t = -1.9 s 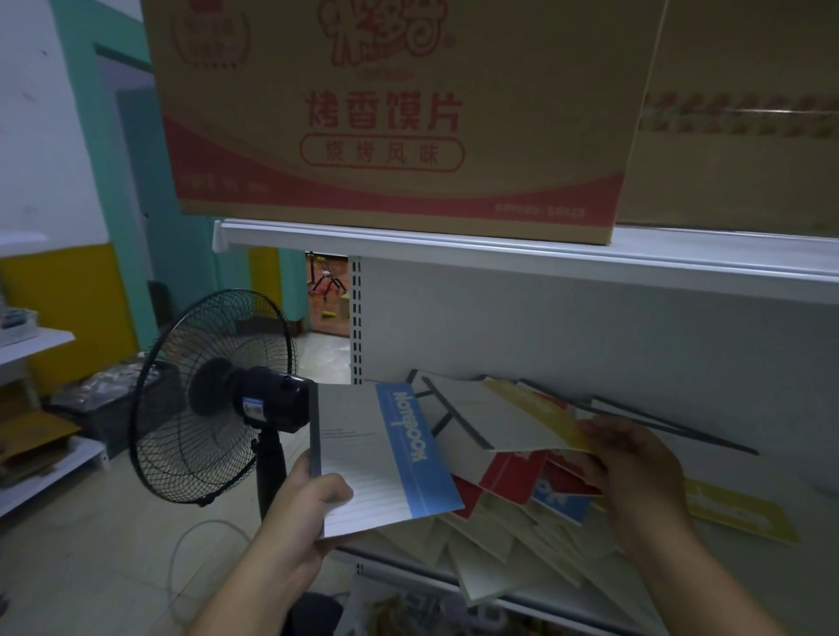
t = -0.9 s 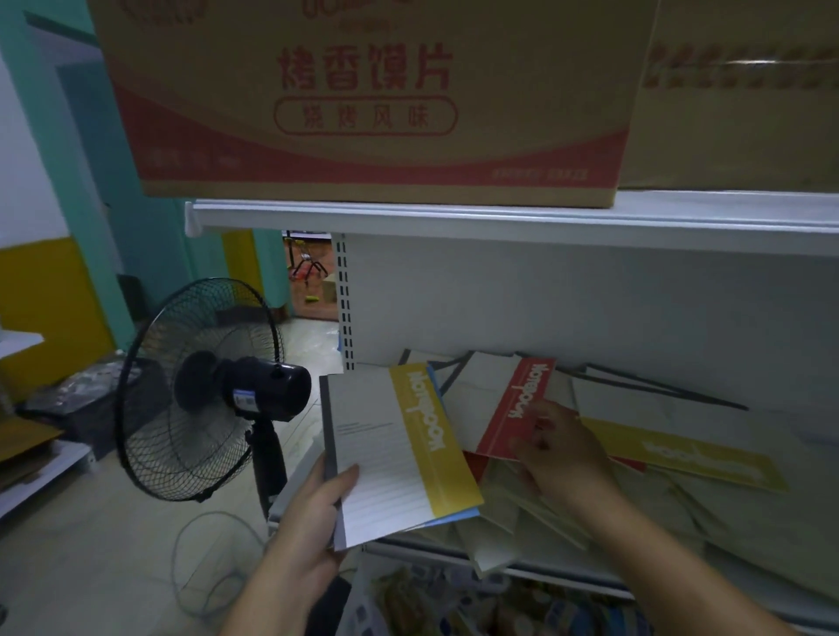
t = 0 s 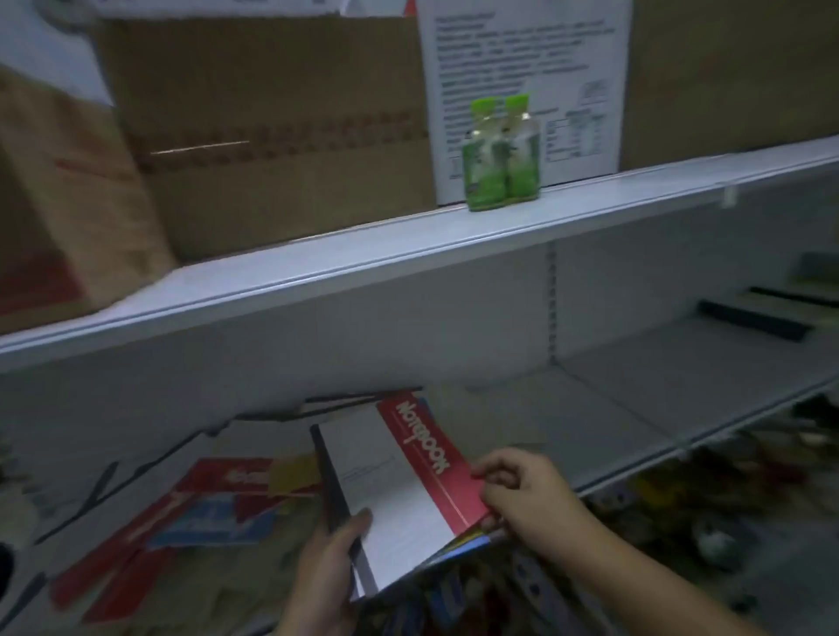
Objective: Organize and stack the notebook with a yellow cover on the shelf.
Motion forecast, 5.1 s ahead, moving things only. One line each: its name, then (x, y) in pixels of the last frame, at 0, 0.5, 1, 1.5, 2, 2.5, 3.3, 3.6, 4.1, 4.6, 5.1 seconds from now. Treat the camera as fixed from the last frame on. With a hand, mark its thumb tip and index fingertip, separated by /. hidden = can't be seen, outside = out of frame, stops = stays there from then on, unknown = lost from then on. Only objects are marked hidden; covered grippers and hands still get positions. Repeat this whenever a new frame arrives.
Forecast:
grey notebook with blue stripe: (459, 549) outside hidden hidden hidden hidden hidden hidden hidden hidden hidden
grey notebook with red stripe: (397, 485) (772, 470) outside outside outside (820, 287) (822, 295) outside hidden hidden hidden
grey notebook with yellow stripe: (282, 452) (282, 452) (282, 452) (282, 452) (282, 452) (282, 452) (282, 452) (282, 452) (282, 452) (378, 428) (372, 419)
left hand: (378, 510)/(372, 490) (731, 482)/(719, 464) (808, 410)/(802, 398) (838, 357)/(820, 345) (817, 319)/(810, 317) outside/(763, 309) (788, 323)/(754, 310) (687, 311)/(630, 303) (519, 455)/(474, 431) (380, 469)/(364, 460) (291, 445)/(306, 438)
right hand: (485, 496)/(472, 486) outside/(808, 465) outside outside outside (820, 298)/(803, 295) (827, 298)/(808, 303) (738, 335)/(703, 313) (594, 446)/(551, 432) (399, 420)/(390, 388) (387, 412)/(395, 371)

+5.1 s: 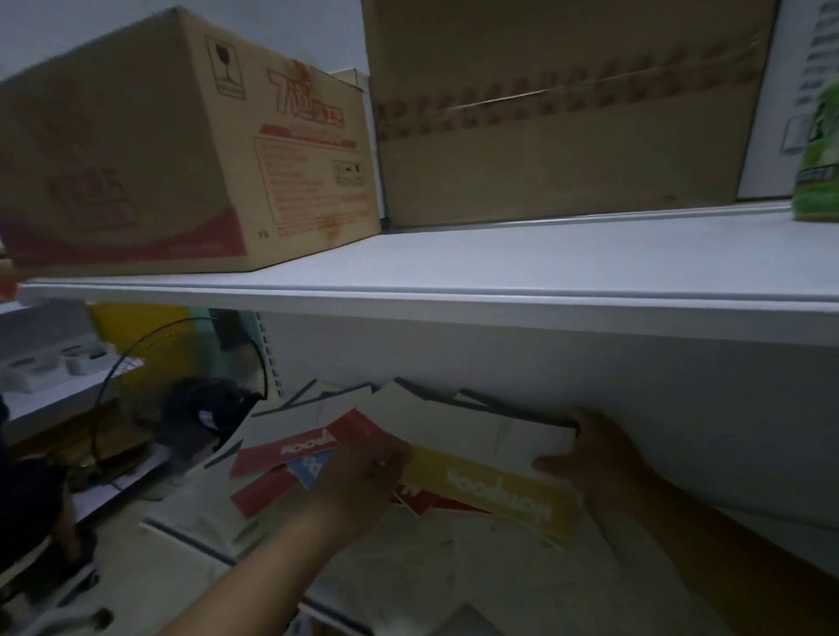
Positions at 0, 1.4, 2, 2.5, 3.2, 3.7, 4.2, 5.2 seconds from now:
grey notebook with yellow stripe: (488, 469) (345, 413) (327, 417) (343, 443) (404, 561) (433, 542) outside hidden
grey notebook with red stripe: (374, 417) (423, 453) (412, 452) (401, 494) (386, 466) (403, 456) outside hidden
grey notebook with yellow stripe: hidden (461, 458) (461, 458) (487, 463) (514, 468) (592, 460) hidden hidden
left hand: (394, 450)/(415, 448) (291, 432)/(287, 405) (264, 442)/(271, 408) (284, 451)/(301, 442) (323, 479)/(351, 448) (345, 471)/(360, 449) outside unknown
right hand: (525, 463)/(564, 414) (426, 477)/(453, 469) (436, 493)/(436, 483) (471, 463)/(452, 443) (549, 492)/(617, 506) (734, 503)/(729, 498) unknown

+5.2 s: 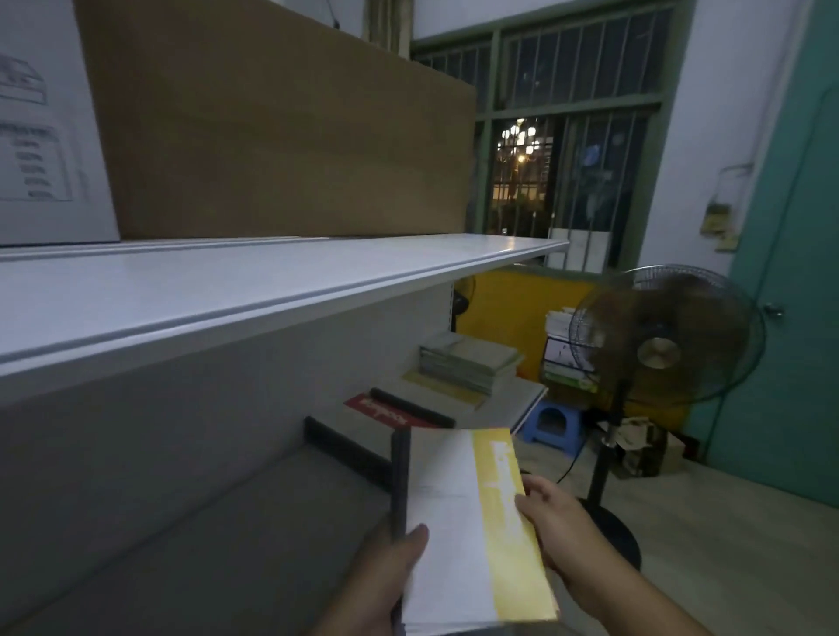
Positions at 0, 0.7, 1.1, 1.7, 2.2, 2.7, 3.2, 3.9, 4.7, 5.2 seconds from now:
grey notebook with yellow stripe: (472, 527) (460, 394) (438, 388) (442, 386) hidden hidden hidden hidden hidden hidden
left hand: (438, 531)/(433, 519) (450, 408)/(433, 412) (448, 392)/(425, 407) (447, 374)/(425, 375) outside unknown
right hand: (512, 502)/(503, 482) (483, 387)/(472, 377) (457, 386)/(448, 384) (449, 386)/(446, 389) (207, 577)/(157, 534) unknown

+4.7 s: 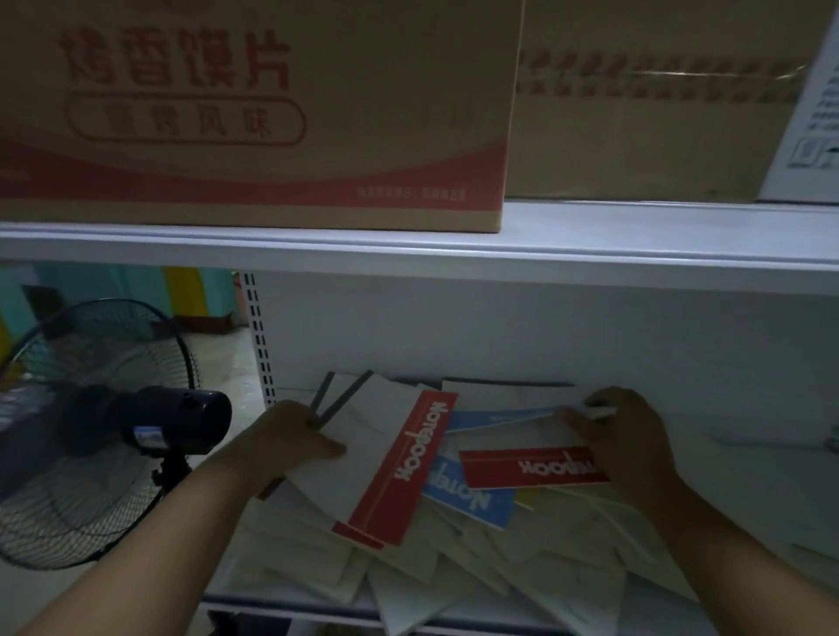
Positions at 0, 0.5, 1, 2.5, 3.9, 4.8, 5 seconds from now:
grey notebook with red stripe: (374, 456) (380, 455) (419, 625) outside hidden hidden hidden
grey notebook with blue stripe: (518, 404) (517, 397) (442, 492) outside outside hidden hidden
grey notebook with red stripe: (527, 456) (527, 456) (527, 456) (670, 529) outside outside outside
left hand: (346, 446)/(332, 439) (359, 481)/(351, 437) (399, 553)/(386, 497) (627, 567)/(587, 511) outside outside outside
right hand: (558, 409)/(585, 400) (542, 401)/(535, 401) (485, 427)/(476, 430) (808, 603)/(793, 595) outside outside outside

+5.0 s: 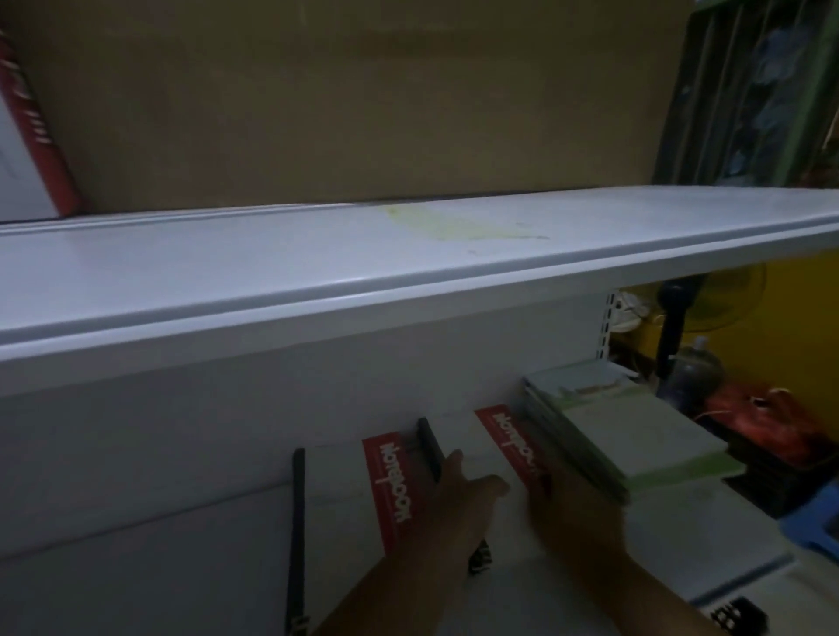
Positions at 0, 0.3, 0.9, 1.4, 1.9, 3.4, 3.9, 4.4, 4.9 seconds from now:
left hand: (503, 472)/(458, 441) (497, 504)/(491, 471) outside unknown
right hand: (536, 462)/(539, 433) (531, 465)/(531, 453) outside unknown

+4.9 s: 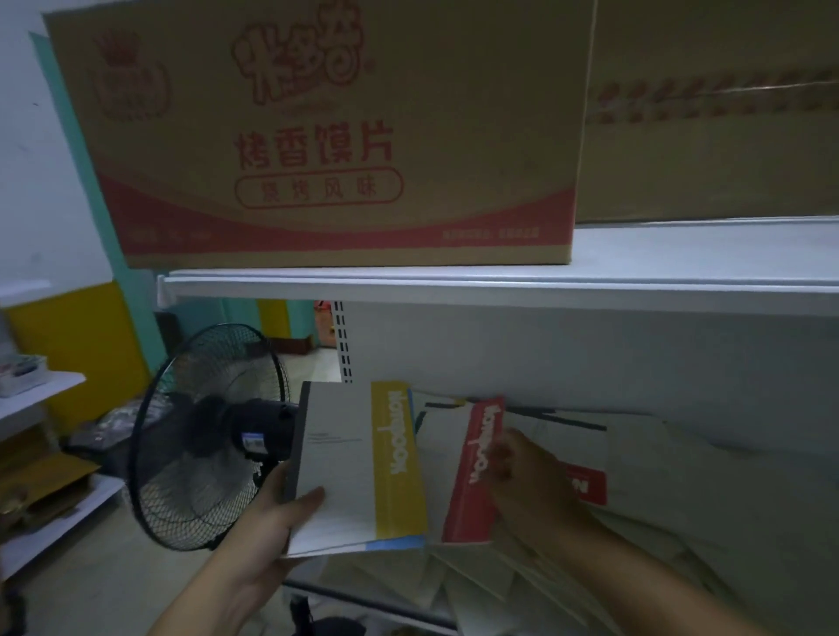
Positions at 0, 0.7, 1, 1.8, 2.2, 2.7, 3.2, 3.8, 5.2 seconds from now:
grey notebook with blue stripe: (387, 544) outside outside hidden hidden hidden hidden hidden hidden
grey notebook with yellow stripe: (357, 466) outside hidden hidden hidden hidden hidden hidden hidden
grey notebook with red stripe: (459, 472) outside outside outside outside outside outside outside hidden
left hand: (330, 488)/(327, 456) outside/(818, 551) outside outside outside outside outside outside outside
right hand: (486, 464)/(485, 463) outside outside unknown

